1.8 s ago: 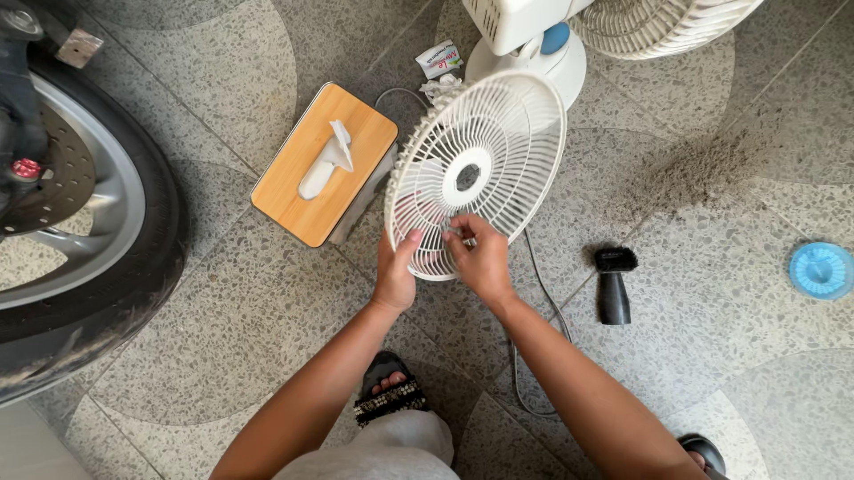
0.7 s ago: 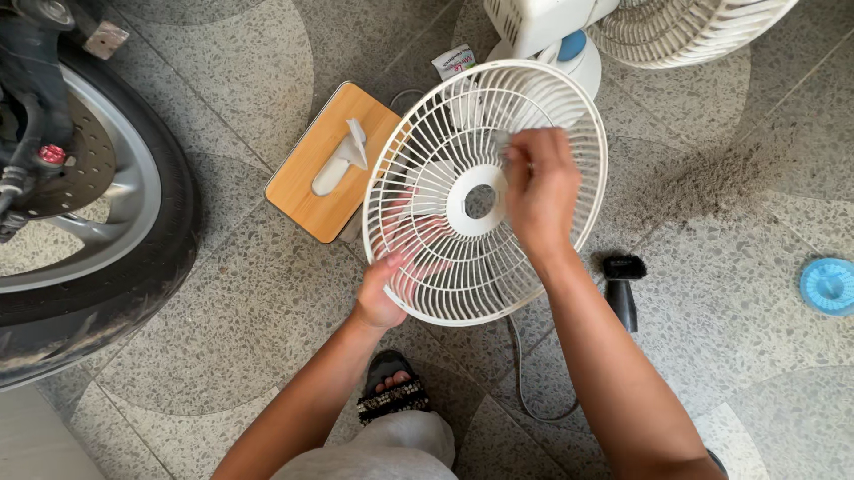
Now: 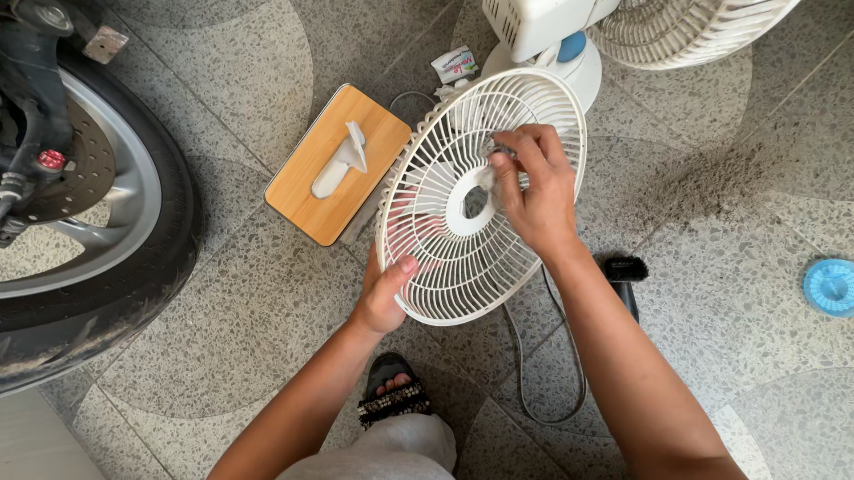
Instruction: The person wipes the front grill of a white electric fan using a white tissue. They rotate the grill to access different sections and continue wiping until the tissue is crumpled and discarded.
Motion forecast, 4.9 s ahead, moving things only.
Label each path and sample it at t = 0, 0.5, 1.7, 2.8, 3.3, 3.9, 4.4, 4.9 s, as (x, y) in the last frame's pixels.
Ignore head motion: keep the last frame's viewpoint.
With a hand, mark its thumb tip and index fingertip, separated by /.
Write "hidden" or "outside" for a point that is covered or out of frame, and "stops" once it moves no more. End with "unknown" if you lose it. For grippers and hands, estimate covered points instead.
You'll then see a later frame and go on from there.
white round fan grill: (480, 197) (481, 205) (460, 219) (473, 220) (465, 222) stops
dirty crumpled tissue: (496, 153) (470, 164) (526, 164) hidden hidden hidden hidden hidden
left hand: (408, 258)/(414, 200) (411, 273)/(422, 211) (397, 238)/(411, 198) (460, 223)/(438, 197) (445, 217)/(435, 195) (442, 224)/(431, 199) (444, 231)/(428, 201) (449, 234)/(428, 204)
right hand: (497, 156)/(499, 139) (477, 167)/(469, 158) (558, 189)/(526, 166) (518, 245)/(508, 233) (509, 243)/(496, 235) (518, 254)/(500, 254) (510, 251)/(501, 244) (499, 276)/(484, 266)

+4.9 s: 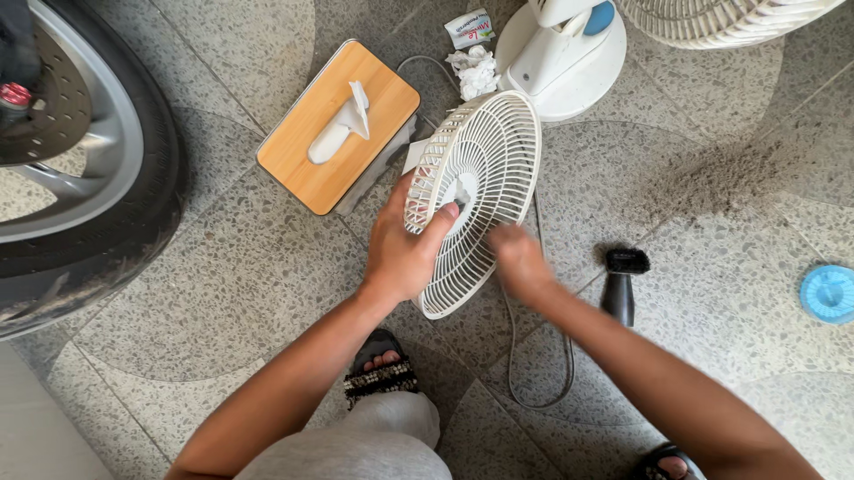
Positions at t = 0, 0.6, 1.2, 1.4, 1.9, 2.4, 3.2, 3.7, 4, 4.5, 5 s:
white round fan grill: (471, 201) (473, 194) (468, 192) (467, 192) (466, 191) (469, 192) (467, 193) (468, 193) (462, 179) (486, 199) (469, 180)
dirty crumpled tissue: hidden hidden hidden hidden hidden hidden (432, 286) (422, 291) (482, 224) (475, 168) (631, 118)
left hand: (454, 208)/(433, 171) (450, 207)/(437, 172) (433, 190)/(430, 166) (432, 190)/(429, 168) (431, 185)/(428, 164) (432, 187)/(428, 164) (415, 196)/(418, 166) (411, 204)/(417, 171) (378, 190)/(401, 167) (384, 194)/(421, 171) (373, 187)/(409, 174)
right hand: (499, 252)/(485, 241) (489, 284)/(474, 282) (513, 276)/(491, 262) (496, 313)/(475, 292) (495, 296)/(472, 286) (502, 274)/(487, 260) (432, 287)/(428, 285) (424, 294)/(415, 291) (484, 209)/(481, 205) (478, 172)/(468, 153) (646, 120)/(633, 114)

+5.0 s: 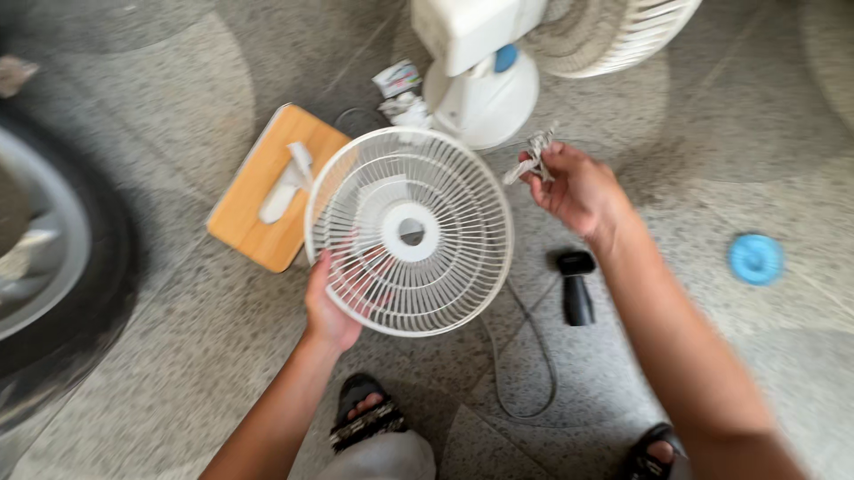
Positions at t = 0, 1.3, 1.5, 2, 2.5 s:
white round fan grill: (410, 231) (466, 261) stops
dirty crumpled tissue: (532, 156) (670, 271) stops
left hand: (323, 252)/(357, 233) (584, 190)/(588, 198) (635, 154)/(648, 175) (709, 24)/(718, 72) (702, 80)/(731, 118)
right hand: (551, 153)/(539, 150) (678, 203)/(678, 219) (654, 237)/(674, 230) outside unknown

